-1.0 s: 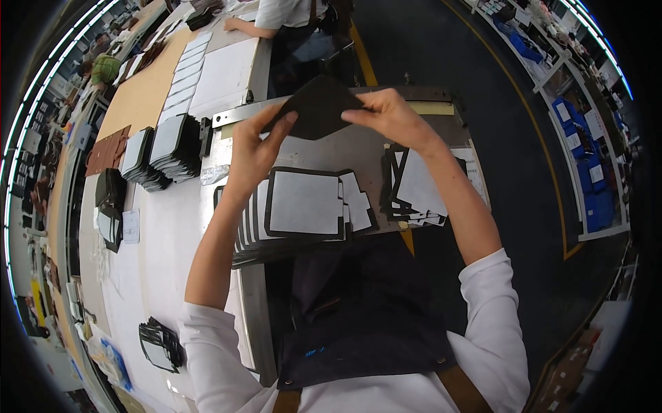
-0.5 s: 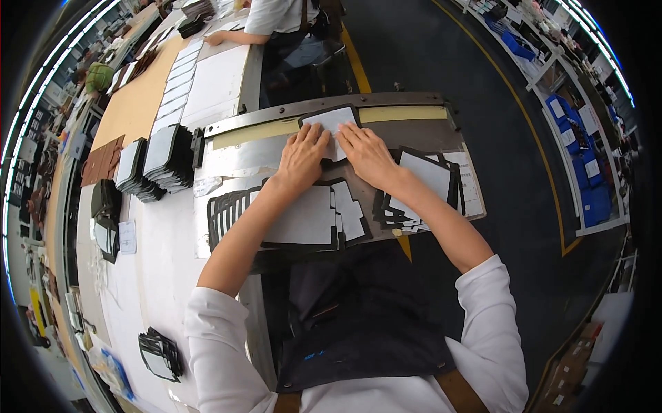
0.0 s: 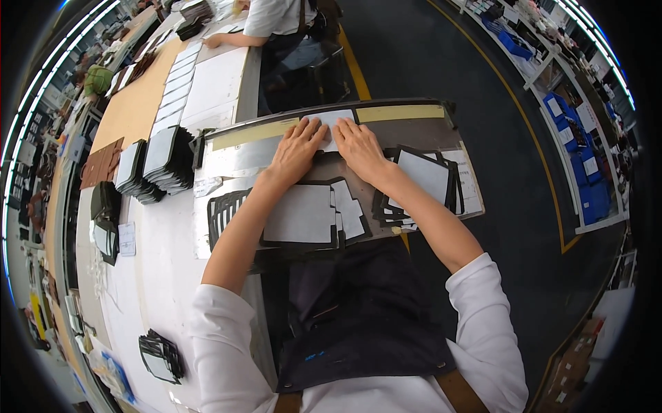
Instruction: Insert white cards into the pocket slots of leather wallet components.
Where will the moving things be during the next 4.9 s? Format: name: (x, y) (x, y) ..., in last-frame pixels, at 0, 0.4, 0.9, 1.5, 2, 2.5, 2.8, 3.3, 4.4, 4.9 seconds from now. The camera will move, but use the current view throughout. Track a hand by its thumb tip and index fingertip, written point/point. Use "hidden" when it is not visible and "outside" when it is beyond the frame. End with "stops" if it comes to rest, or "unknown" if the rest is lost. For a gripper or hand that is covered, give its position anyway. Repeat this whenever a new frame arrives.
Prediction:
black leather wallet piece with white card: (329, 131) (330, 129) (328, 130) (325, 133) (419, 182) stops
black leather wallet piece with white card: (299, 214) (299, 214) (299, 214) (299, 214) (299, 214) (293, 206) (348, 81) (330, 126) (331, 131) (331, 134)
left hand: (301, 150)/(322, 124) (320, 153)/(321, 123) (323, 155)/(322, 130) (322, 171)/(317, 139) (308, 253)/(302, 208) (306, 246)/(293, 208) (285, 160)/(240, 110) (318, 153)/(323, 127) stops
right hand: (343, 141)/(340, 127) (342, 142)/(339, 127) (341, 145)/(336, 125) (341, 146)/(337, 124) (425, 206)/(422, 175) (325, 201)/(318, 198) (366, 75)/(369, 83) (343, 146)/(334, 124) (348, 139)/(341, 118) (347, 144)/(343, 128)

